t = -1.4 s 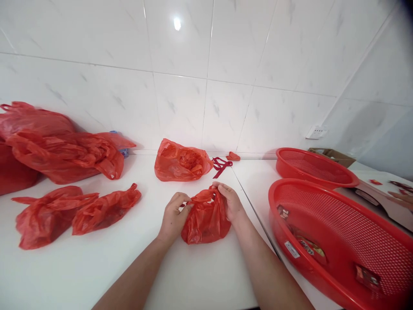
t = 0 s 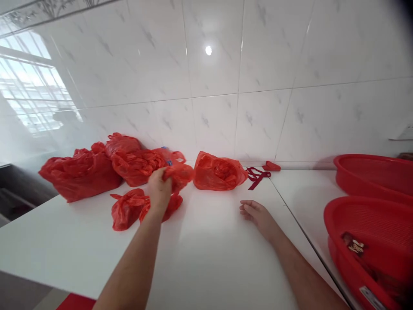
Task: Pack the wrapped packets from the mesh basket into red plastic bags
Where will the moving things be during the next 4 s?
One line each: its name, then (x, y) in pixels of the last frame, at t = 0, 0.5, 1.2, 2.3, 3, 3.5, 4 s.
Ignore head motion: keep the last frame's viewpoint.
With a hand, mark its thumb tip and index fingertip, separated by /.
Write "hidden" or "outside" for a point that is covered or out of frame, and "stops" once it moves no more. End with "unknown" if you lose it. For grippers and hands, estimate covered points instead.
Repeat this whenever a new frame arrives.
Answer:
small filled red plastic bag: (177, 177) (151, 190) stops
red bag stuffed with spare bags: (219, 173) (219, 173) (216, 174) (217, 191) (224, 166) stops
red plastic bag with long handles: hidden hidden hidden (243, 220) (228, 197) (237, 202) (233, 208)
left hand: (170, 179)/(171, 171) (209, 186)/(211, 181) (230, 184)/(229, 184) (239, 221)/(241, 211) (221, 209)/(227, 206) (225, 213)/(222, 217) (220, 213)/(217, 198)
right hand: (245, 205)/(242, 203) (260, 196)/(258, 203) (244, 202)/(243, 198) (241, 198)/(240, 207) (241, 198)/(239, 194) (254, 199)/(251, 196) (248, 197)/(243, 193)

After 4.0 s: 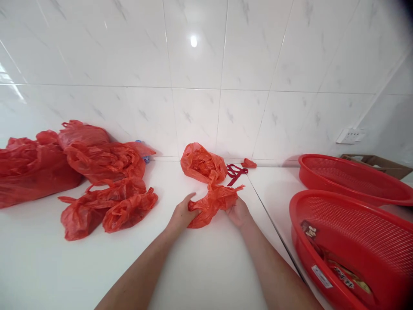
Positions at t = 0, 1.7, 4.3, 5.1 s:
red plastic bag with long handles: (212, 205) (210, 200) (212, 215) (212, 216)
left hand: (198, 211)/(196, 196) (175, 191)/(175, 195) unknown
right hand: (227, 193)/(221, 190) (246, 198)/(246, 196) (235, 196)/(234, 200) (223, 217)/(223, 199)

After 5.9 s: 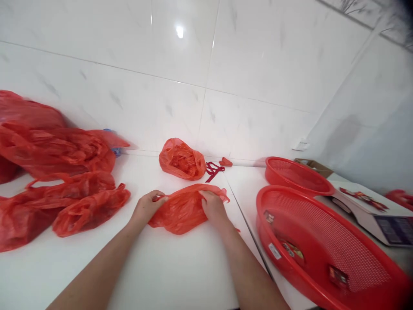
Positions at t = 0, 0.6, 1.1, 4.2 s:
red mesh basket with label: (326, 248) (326, 248) (345, 271) (315, 250)
handful of wrapped packets: (288, 247) (288, 247) (288, 247) (282, 200)
left hand: (168, 197)/(165, 197) (161, 195)/(161, 189) stops
right hand: (206, 200)/(196, 192) (293, 257)/(293, 242) (284, 291)/(278, 269) (282, 199)/(270, 198)

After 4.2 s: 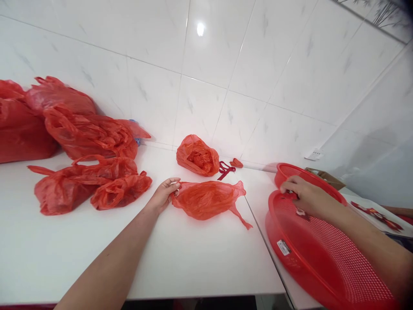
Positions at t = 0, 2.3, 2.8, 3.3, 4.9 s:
handful of wrapped packets: (297, 203) (208, 192) stops
left hand: (181, 185)/(180, 180) (184, 189)/(184, 180) (184, 188)/(185, 179) (184, 189)/(184, 180) (171, 187)/(174, 189)

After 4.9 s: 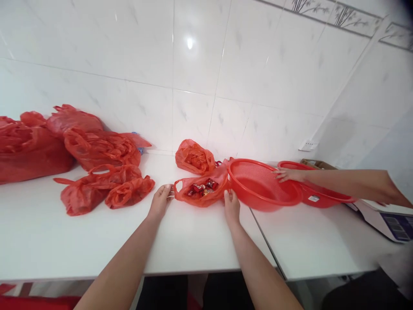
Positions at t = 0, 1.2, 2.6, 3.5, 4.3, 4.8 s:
red plastic bag with long handles: (202, 189) (205, 189) (206, 188) (206, 190) (210, 171) (208, 181)
left hand: (170, 184)/(174, 186) (172, 201)/(175, 195) (165, 197)/(167, 190) (171, 200)/(170, 192) (189, 158)/(189, 159) (186, 167)/(184, 161)
right hand: (227, 190)/(228, 188) (225, 186)/(233, 181) (228, 190)/(228, 187) (226, 183)/(228, 174) (238, 157)/(235, 156) (234, 160)/(231, 164)

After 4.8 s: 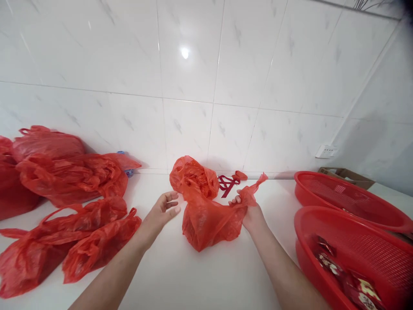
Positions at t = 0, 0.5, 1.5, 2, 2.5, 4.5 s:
red plastic bag with long handles: (212, 220) (212, 224) (198, 232) (198, 237) (199, 241) (199, 231)
left hand: (179, 206)/(178, 194) (201, 214)/(201, 208) (186, 196)/(189, 205) (192, 206)/(193, 205) (197, 216)/(196, 199) unknown
right hand: (245, 188)/(241, 193) (234, 207)/(229, 200) (209, 197)/(209, 204) (197, 206)/(194, 200) (198, 208)/(196, 210) (203, 209)/(195, 203)

